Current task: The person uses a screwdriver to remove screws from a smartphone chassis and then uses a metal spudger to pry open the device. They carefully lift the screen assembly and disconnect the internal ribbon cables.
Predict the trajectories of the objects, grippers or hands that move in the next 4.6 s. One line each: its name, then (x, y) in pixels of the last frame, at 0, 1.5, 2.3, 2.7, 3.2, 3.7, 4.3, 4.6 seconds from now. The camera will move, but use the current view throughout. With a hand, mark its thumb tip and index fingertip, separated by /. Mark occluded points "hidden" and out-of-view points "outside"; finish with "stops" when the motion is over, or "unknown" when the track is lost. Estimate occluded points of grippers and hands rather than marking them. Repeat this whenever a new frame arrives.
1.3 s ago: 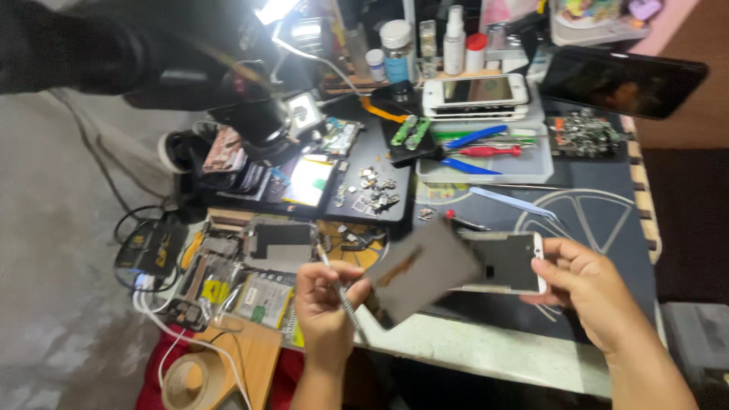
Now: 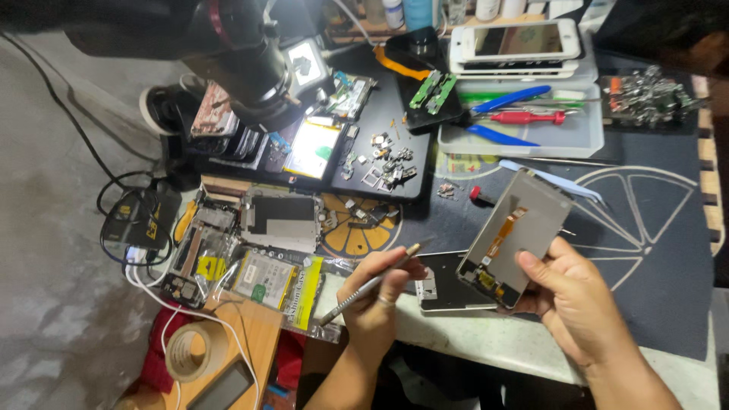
metal craft knife: (369, 286) (400, 341) (408, 339) (387, 310) (391, 324) (404, 336) (406, 345) (408, 345)
left hand: (402, 275)/(403, 251) (442, 305)/(430, 295) (443, 306)/(433, 299) (427, 300)/(423, 278) (437, 309)/(434, 291) (451, 304)/(437, 292) stops

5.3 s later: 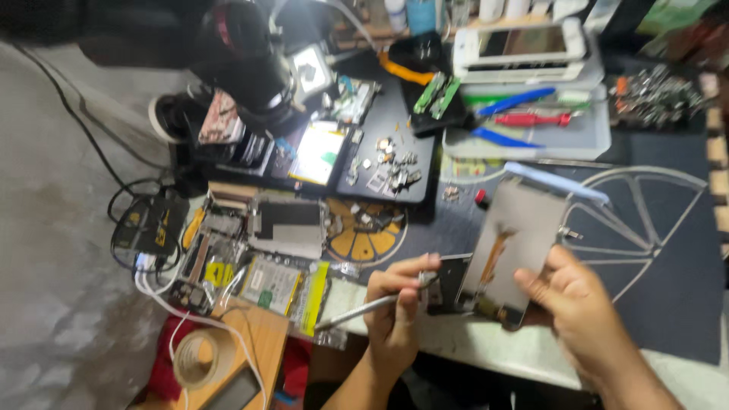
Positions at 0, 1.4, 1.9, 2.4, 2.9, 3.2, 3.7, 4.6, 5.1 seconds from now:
phone screen assembly with orange ribbon cable: (513, 251) (497, 261) (500, 261) (507, 248) (460, 233) (463, 244) (474, 260) (489, 256) (563, 56)
metal craft knife: (376, 305) (440, 253) (434, 259) (448, 306) (374, 245) (372, 245) (378, 231) (385, 247) (429, 251)
left hand: (410, 295)/(414, 285) (454, 292)/(449, 290) (450, 284)/(444, 285) (468, 304)/(463, 284) (409, 264)/(407, 264) (404, 262)/(400, 266) (396, 258)/(401, 264) (411, 262)/(415, 255) (452, 269)/(450, 267)
right hand: (520, 271)/(507, 252) (507, 274)/(503, 253) (508, 271)/(500, 255) (530, 257)/(508, 248) (534, 254)/(543, 234) (524, 255)/(533, 228) (541, 256)/(508, 222) (521, 263)/(519, 233) (604, 46)/(630, 18)

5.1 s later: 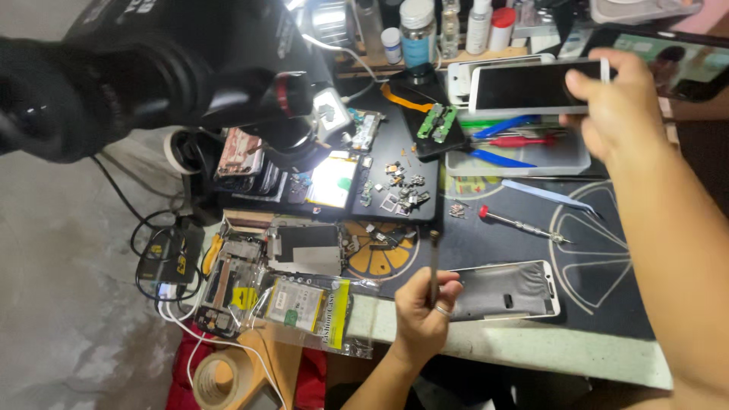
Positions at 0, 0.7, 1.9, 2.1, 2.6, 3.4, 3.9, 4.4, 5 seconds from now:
phone screen assembly with orange ribbon cable: (538, 85) (512, 75) (504, 85) (504, 85) (504, 85) (504, 85) (504, 85) (504, 85) hidden
white smartphone chassis: (498, 292) (498, 292) (498, 292) (498, 292) (491, 305) (503, 319) (490, 312) (488, 310) (488, 316)
metal craft knife: (434, 269) (442, 267) (405, 269) (377, 274) (395, 304) (409, 356) (403, 350) (425, 340) (458, 353)
left hand: (457, 285)/(455, 283) (460, 279)/(456, 282) (415, 282)/(432, 280) (391, 289)/(414, 291) (422, 290)/(414, 277) (429, 330)/(427, 314) (425, 327)/(420, 312) (445, 322)/(442, 308) (466, 335)/(469, 319)
right hand: (572, 77)/(592, 53) (533, 70)/(562, 56) (503, 126)/(514, 123) (496, 288)/(499, 261) (484, 340)/(459, 294) (477, 360)/(453, 317) (462, 366)/(442, 321) (461, 374)/(457, 347) (515, 359)/(503, 289)

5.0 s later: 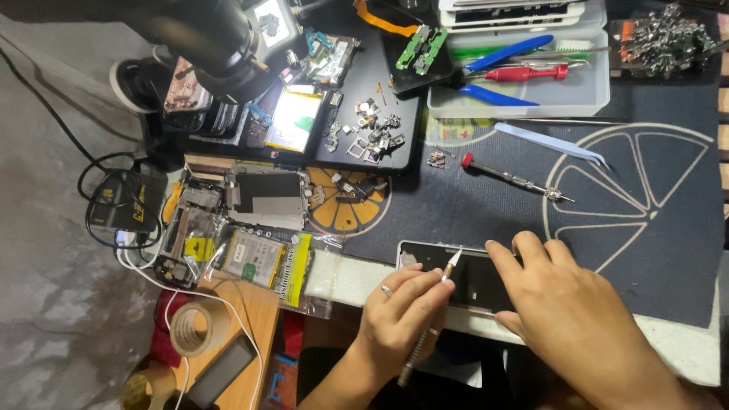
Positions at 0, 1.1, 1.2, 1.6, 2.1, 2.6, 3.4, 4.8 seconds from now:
white smartphone chassis: (473, 277) (473, 276) (472, 276) (471, 276) (473, 277) (457, 279) (466, 278) (469, 246)
metal craft knife: (431, 317) (443, 320) (442, 319) (442, 319) (431, 319) (367, 309) (383, 308) (405, 239)
left hand: (443, 297)/(446, 281) (451, 298)/(457, 281) (451, 298)/(457, 280) (452, 300)/(456, 280) (445, 297)/(448, 282) (396, 297)/(384, 295) (406, 302)/(398, 292) (404, 216)/(397, 213)
right hand: (501, 323)/(497, 247) (499, 324)/(497, 248) (499, 323)/(497, 249) (500, 324)/(498, 250) (501, 323)/(497, 251) (497, 324)/(495, 250) (543, 216)/(544, 224) (522, 231)/(536, 256)

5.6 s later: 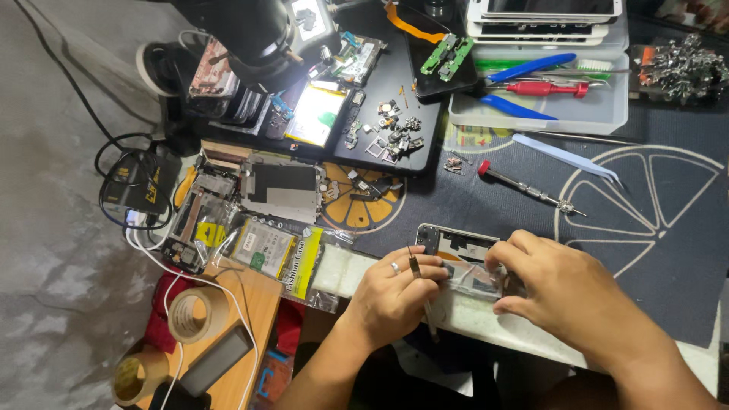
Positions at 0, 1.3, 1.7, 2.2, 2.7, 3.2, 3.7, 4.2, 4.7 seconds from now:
metal craft knife: (421, 289) (416, 285) (417, 282) (427, 283) (432, 273) (431, 269) (428, 272) (423, 266) (420, 270)
clear plastic film: (473, 277) (467, 277) (468, 273) (472, 273) (469, 270) (468, 269) (466, 261) (470, 260) (459, 260)
left hand: (437, 286)/(434, 286) (427, 279)/(426, 279) (426, 280)/(429, 276) (443, 281)/(436, 278) (437, 271)/(441, 271) (455, 262)/(439, 260) (460, 279)/(432, 267) (455, 259)/(430, 260) (450, 259)/(422, 261)
right hand: (495, 311)/(494, 268) (490, 288)/(484, 273) (490, 266)/(495, 260) (490, 261)/(492, 259) (487, 260)/(490, 259) (489, 274)/(488, 267) (492, 262)/(492, 261) (488, 268)/(485, 255) (465, 265)/(469, 261)

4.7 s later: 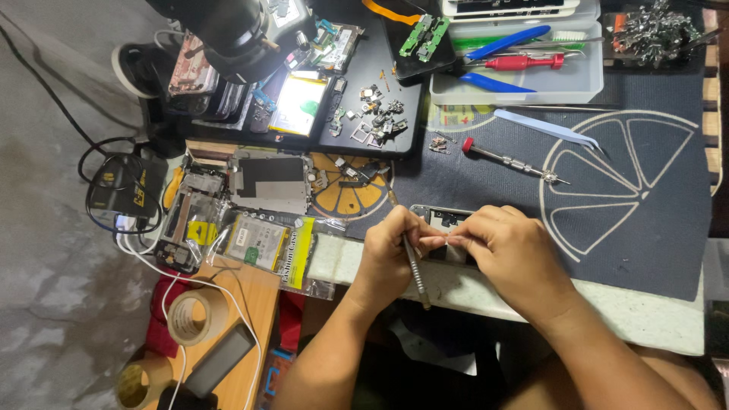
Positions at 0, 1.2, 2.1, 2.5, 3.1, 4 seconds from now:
metal craft knife: (409, 249) (400, 274) (338, 236) (342, 204) (332, 196) (356, 246)
clear plastic film: (448, 237) (440, 250) (365, 194) (362, 177) (353, 195) (353, 195)
left hand: (438, 237)/(411, 240) (438, 256)/(415, 261) (361, 212)/(356, 220) (343, 194)/(344, 191) (338, 191)/(337, 181) (391, 221)/(391, 203)
right hand: (453, 241)/(457, 237) (474, 255)/(456, 242) (474, 228)/(454, 210) (492, 222)/(485, 211) (508, 219)/(494, 206) (551, 187)/(547, 186)

